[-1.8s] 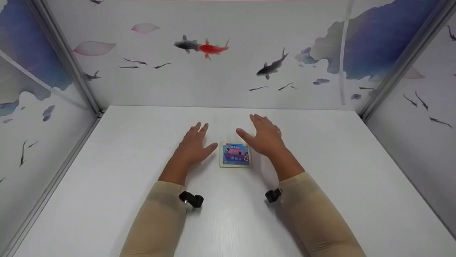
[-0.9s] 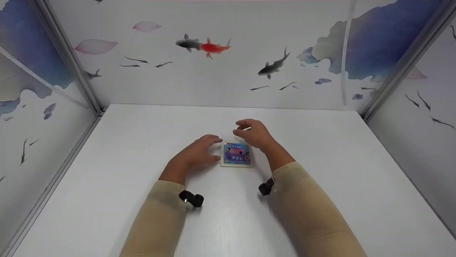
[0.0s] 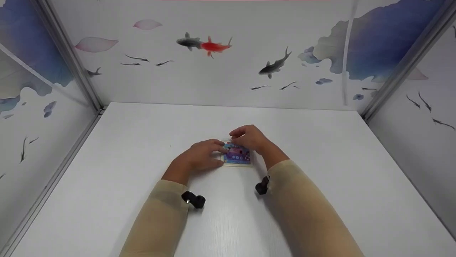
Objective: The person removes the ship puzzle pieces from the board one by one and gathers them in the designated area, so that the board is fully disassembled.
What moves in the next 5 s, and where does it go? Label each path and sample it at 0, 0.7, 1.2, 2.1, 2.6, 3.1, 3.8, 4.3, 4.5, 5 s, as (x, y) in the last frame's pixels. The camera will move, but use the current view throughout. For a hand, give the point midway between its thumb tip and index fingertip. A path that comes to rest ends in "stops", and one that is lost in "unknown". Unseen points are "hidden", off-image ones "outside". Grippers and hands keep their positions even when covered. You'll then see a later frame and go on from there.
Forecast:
turquoise corner puzzle piece with dark spot: (229, 145) (227, 146) (227, 146) (229, 142) (236, 140) (254, 140) (267, 145) stops
right hand: (235, 139) (233, 146) (234, 145) (236, 138) (242, 136) (260, 137) (274, 142) stops

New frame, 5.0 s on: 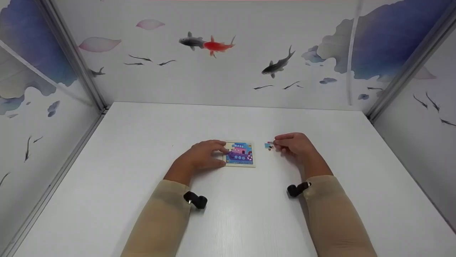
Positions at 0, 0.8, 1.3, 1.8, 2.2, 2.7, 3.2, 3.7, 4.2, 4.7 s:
right hand: (279, 141) (279, 139) (268, 138) (245, 138) (240, 140) (239, 148) (237, 149) (237, 150) (239, 146) (241, 144)

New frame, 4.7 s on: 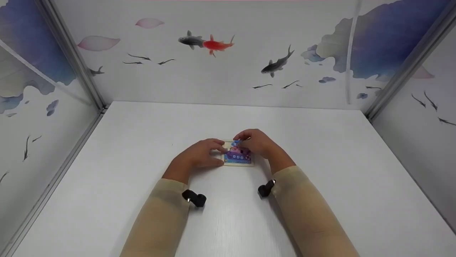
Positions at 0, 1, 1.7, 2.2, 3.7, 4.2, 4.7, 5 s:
blue puzzle piece with cabin windows: (237, 143) (260, 139) (283, 144) (282, 145) hidden hidden (285, 145) (285, 145)
right hand: (240, 143) (265, 137) (289, 142) (289, 143) (270, 137) (249, 137) (243, 139) (244, 143)

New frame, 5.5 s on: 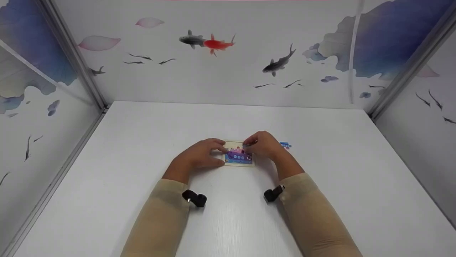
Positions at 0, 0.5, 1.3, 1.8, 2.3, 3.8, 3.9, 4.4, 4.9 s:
light blue sky corner puzzle piece: (245, 146) (244, 146) (246, 146) (246, 144) (246, 144) (303, 144) (302, 145) stops
right hand: (247, 148) (247, 149) (247, 148) (251, 143) (252, 142) (308, 141) stops

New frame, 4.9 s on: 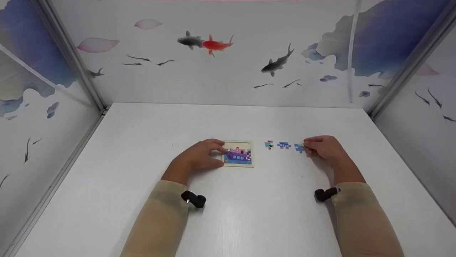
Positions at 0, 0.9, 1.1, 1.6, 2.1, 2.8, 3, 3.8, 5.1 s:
right hand: (307, 143) (284, 139) (272, 139) (249, 140) (238, 142) (237, 150) (236, 150) (236, 150) (238, 146)

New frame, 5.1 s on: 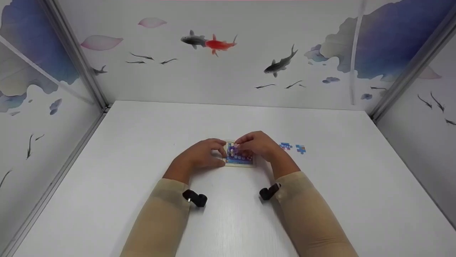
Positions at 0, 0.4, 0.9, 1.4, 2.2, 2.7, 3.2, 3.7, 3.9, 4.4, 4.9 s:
purple and blue ship bow puzzle piece: (233, 149) (238, 146) (256, 148) (272, 151) (273, 154) (273, 155) (272, 156) (272, 156) (272, 156) hidden hidden
right hand: (240, 146) (244, 144) (263, 146) (279, 150) (281, 154) (281, 155) (282, 153) (273, 148) (265, 146) (249, 141) (242, 143)

